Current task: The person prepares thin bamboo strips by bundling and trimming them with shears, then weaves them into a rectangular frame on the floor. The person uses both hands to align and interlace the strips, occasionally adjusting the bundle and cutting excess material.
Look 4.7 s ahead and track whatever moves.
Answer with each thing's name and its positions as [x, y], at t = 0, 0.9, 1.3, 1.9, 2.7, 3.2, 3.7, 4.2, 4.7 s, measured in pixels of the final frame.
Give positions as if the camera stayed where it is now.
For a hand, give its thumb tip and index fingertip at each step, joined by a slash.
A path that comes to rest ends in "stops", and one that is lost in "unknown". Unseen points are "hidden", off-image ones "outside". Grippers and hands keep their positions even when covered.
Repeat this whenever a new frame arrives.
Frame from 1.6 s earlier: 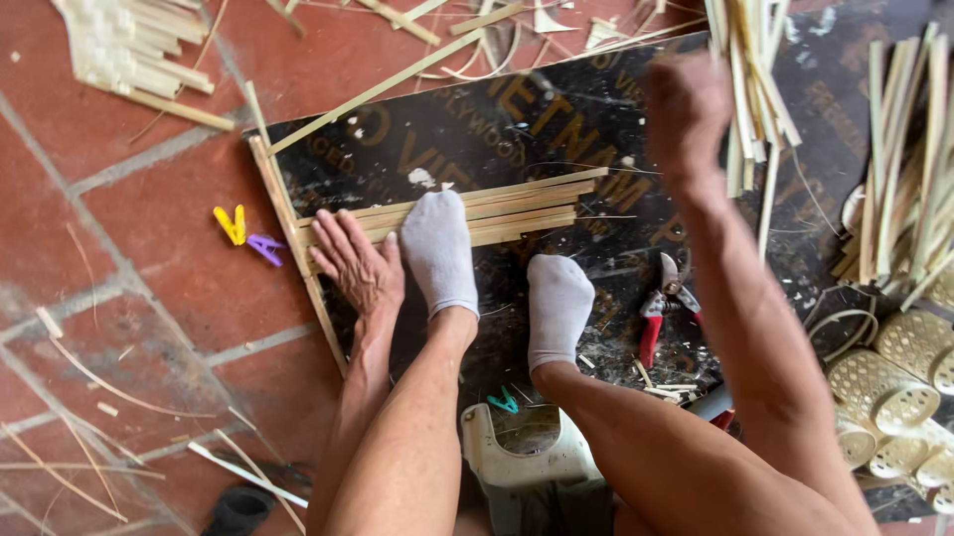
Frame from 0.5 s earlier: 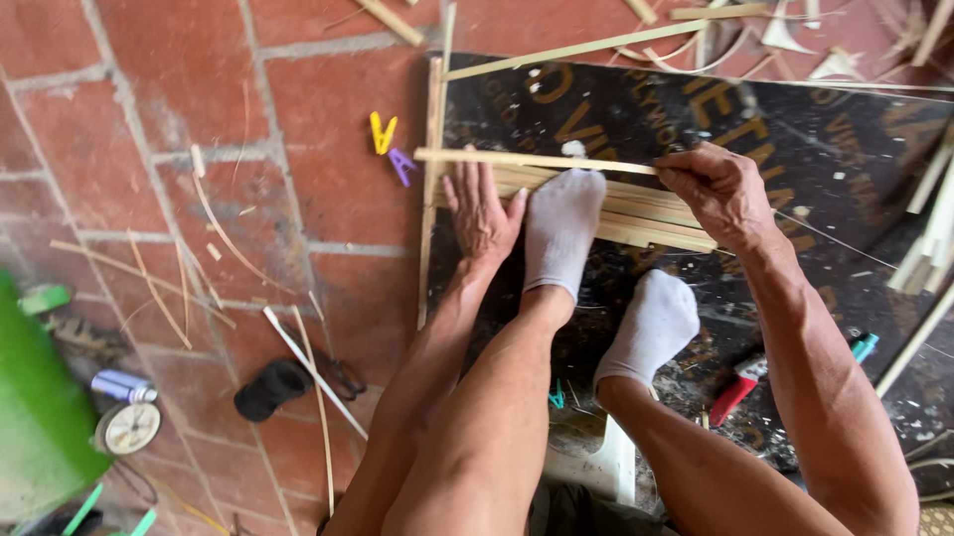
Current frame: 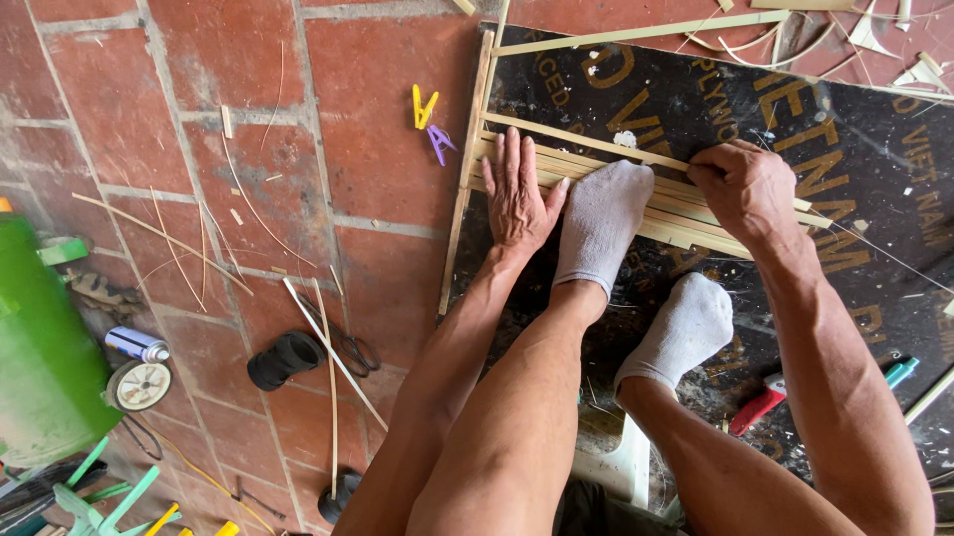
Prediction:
flat tan bamboo strip: [647, 156] [697, 91] [739, 98] [653, 154] [653, 156] [658, 177] [675, 178] stops
left hand: [573, 171]/[527, 119] [592, 181]/[569, 139] [671, 145]/[669, 142] [615, 154]/[607, 125] [579, 169]/[549, 115] [560, 181]/[532, 133] [554, 186]/[523, 131] [548, 185]/[517, 132] [562, 187]/[527, 133]
right hand: [681, 157]/[682, 151] [718, 157]/[715, 152] [708, 170]/[724, 153] [689, 149]/[694, 149] [685, 145]/[686, 144] [672, 176]/[679, 158] [626, 241]/[676, 177] [640, 241]/[676, 184] outside

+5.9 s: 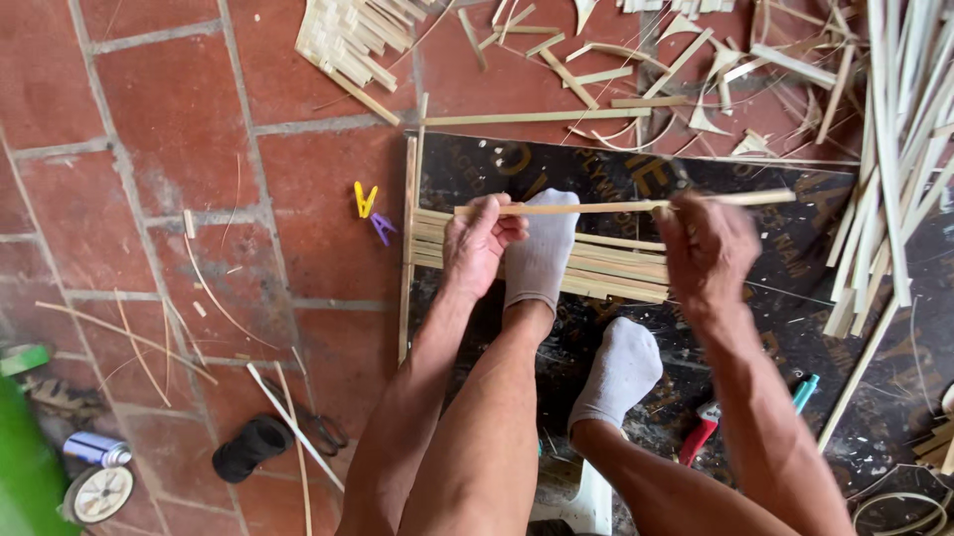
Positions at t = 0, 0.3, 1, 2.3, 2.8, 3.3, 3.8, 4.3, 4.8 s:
flat tan bamboo strip: [623, 205] [566, 198] [552, 187] [581, 218] [583, 234] [573, 232] stops
flat tan bamboo strip: hidden hidden hidden hidden hidden [894, 181] [703, 201] [622, 201] [566, 182]
left hand: [488, 201]/[507, 198] [465, 193]/[462, 186] [508, 223]/[451, 183] [510, 230]/[454, 190] [505, 238]/[447, 202] [495, 243]/[437, 209] [593, 244]/[608, 239] [515, 203]/[505, 175] [496, 228]/[464, 187]
right hand: [659, 205]/[670, 194] [652, 198]/[654, 192] [624, 182]/[629, 178] [612, 212]/[616, 210] [615, 228]/[619, 222] [919, 174]/[899, 185] [723, 190]/[716, 190] [662, 191]/[671, 187] [577, 171]/[588, 167]

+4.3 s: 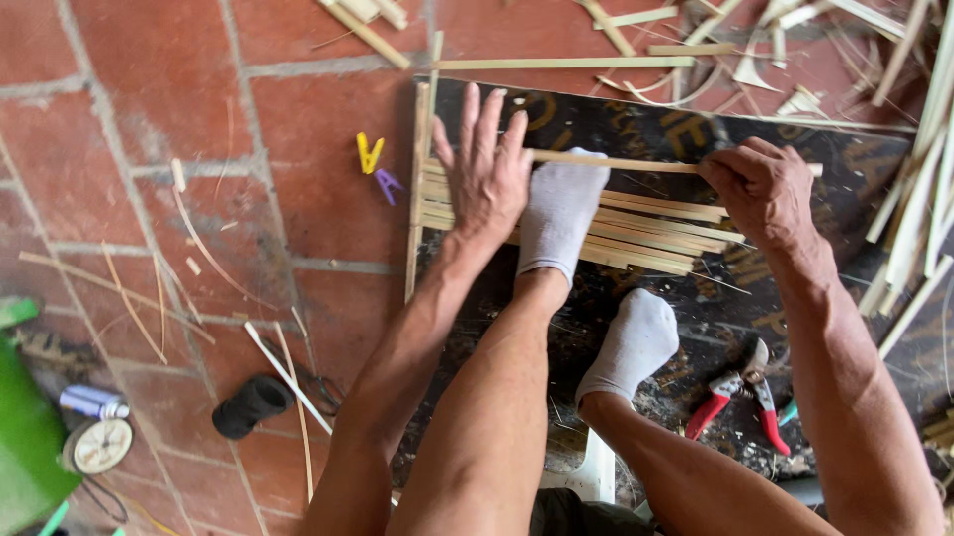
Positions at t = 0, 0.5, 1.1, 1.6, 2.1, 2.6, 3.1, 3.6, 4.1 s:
flat tan bamboo strip: [648, 165] [590, 142] [587, 151] [574, 182] [566, 194] stops
left hand: [536, 163]/[527, 130] [511, 190]/[480, 143] [521, 181]/[479, 132] [515, 190]/[472, 146] [498, 204]/[470, 162] [492, 205]/[462, 164] stops
right hand: [699, 155]/[709, 152] [608, 129]/[620, 125] [599, 139]/[610, 139] [606, 173]/[614, 165] [728, 160]/[733, 161] [698, 204]/[714, 201] [659, 257]/[698, 222] [649, 258]/[696, 220] [637, 259]/[695, 220]

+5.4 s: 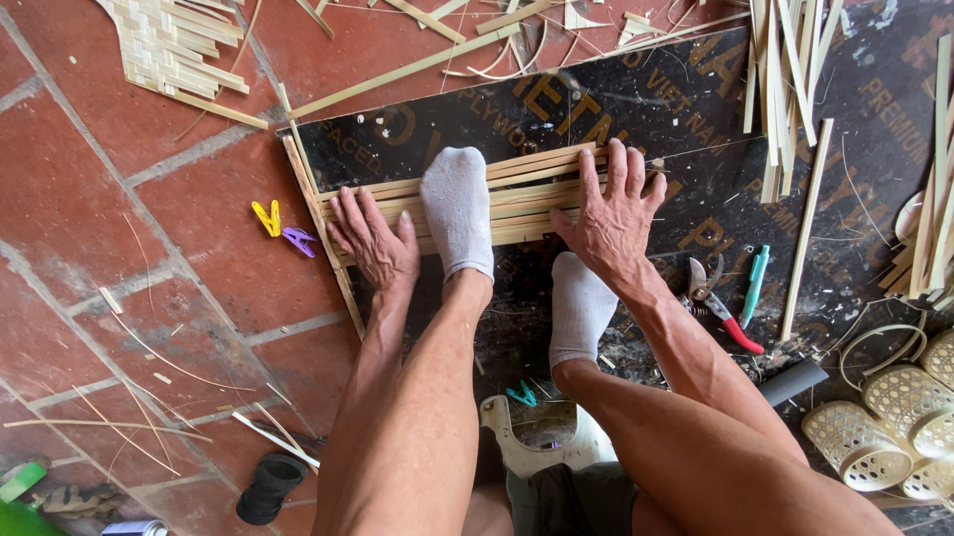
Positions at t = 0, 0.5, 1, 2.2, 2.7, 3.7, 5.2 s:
pale flat bamboo strip: hidden hidden [795, 29] [477, 132] [434, 123] [446, 132] [459, 151]
left hand: [406, 208]/[358, 181] [405, 213]/[359, 185] [405, 214]/[358, 187] [387, 164]/[366, 134] [412, 174]/[353, 146] [419, 172]/[355, 141] [499, 164]/[501, 144]
right hand: [553, 216]/[585, 145] [586, 191]/[615, 134] [809, 28]/[800, 57] [556, 106]/[561, 108] [498, 102]/[495, 90] [490, 110]/[493, 108] [601, 39]/[601, 28]

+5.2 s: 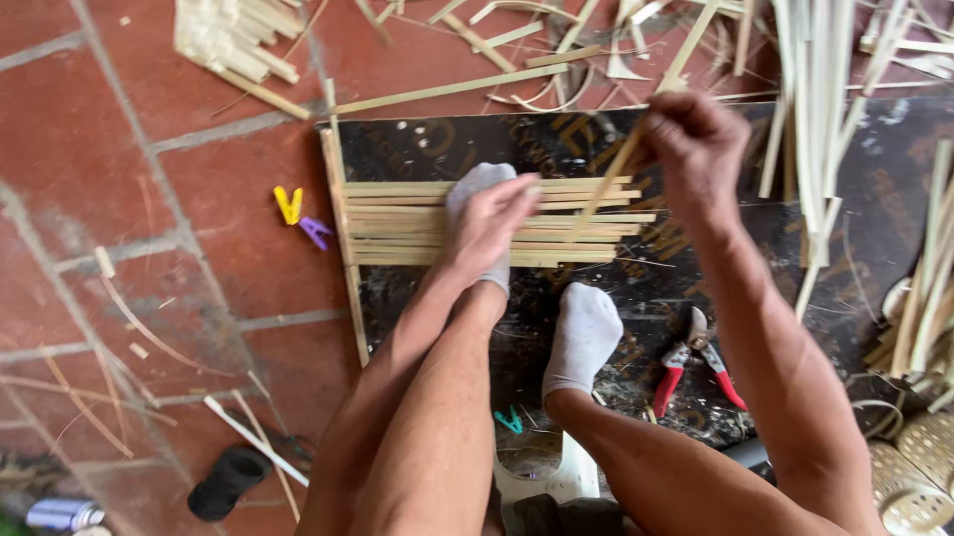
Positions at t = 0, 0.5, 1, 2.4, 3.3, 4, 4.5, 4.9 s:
flat tan bamboo strip: [648, 116] [548, 147] [497, 146] [500, 170] [487, 182] stops
pale greenish bamboo strip: hidden hidden hidden hidden hidden [806, 133] [684, 150] [604, 126]
left hand: [526, 197]/[529, 179] [440, 170]/[429, 156] [450, 181]/[405, 137] [444, 194]/[390, 161] [437, 213]/[398, 181] [517, 218]/[516, 198] [576, 233]/[581, 222] [580, 199]/[580, 199]
right hand: [645, 104]/[646, 94] [566, 137]/[569, 129] [510, 138]/[510, 128] [506, 164]/[502, 150] [831, 103]/[817, 100] [806, 138]/[795, 140] [663, 175]/[668, 175] [715, 167]/[710, 168]

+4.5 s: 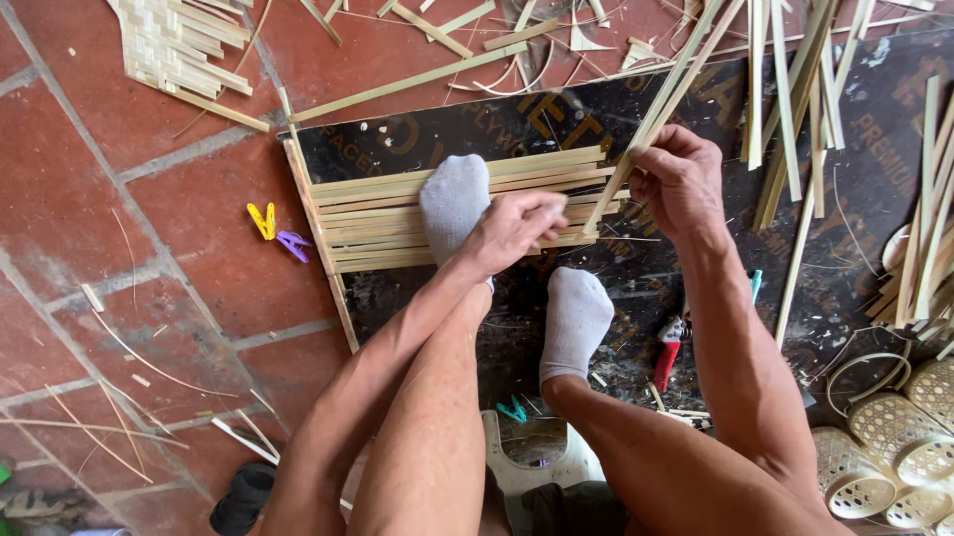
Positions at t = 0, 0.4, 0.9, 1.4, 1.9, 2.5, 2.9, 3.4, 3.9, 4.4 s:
pale greenish bamboo strip: [656, 112] [571, 96] [530, 152] [465, 142] [462, 142] [436, 158] [442, 162] [527, 56] [511, 129] [501, 153]
long brown bamboo strip: [678, 97] [691, 94] [673, 76] stops
thin bamboo sliver: hidden hidden hidden hidden hidden hidden hidden [353, 208] [366, 254] [404, 275]
left hand: [556, 210]/[561, 199] [556, 175]/[557, 175] [419, 172]/[422, 157] [430, 185]/[387, 142] [425, 189]/[380, 148] [349, 151]/[347, 131] [348, 148]/[354, 149] [315, 206]/[323, 206] [359, 260]/[371, 257] [365, 272]/[380, 268]
right hand: [638, 140]/[642, 140] [690, 125]/[686, 127] [579, 135]/[573, 129] [483, 132]/[479, 125] [475, 134]/[471, 127] [503, 166]/[497, 163] [519, 177]/[519, 178] [594, 87]/[588, 94] [473, 134]/[477, 151] [477, 195]/[484, 212]

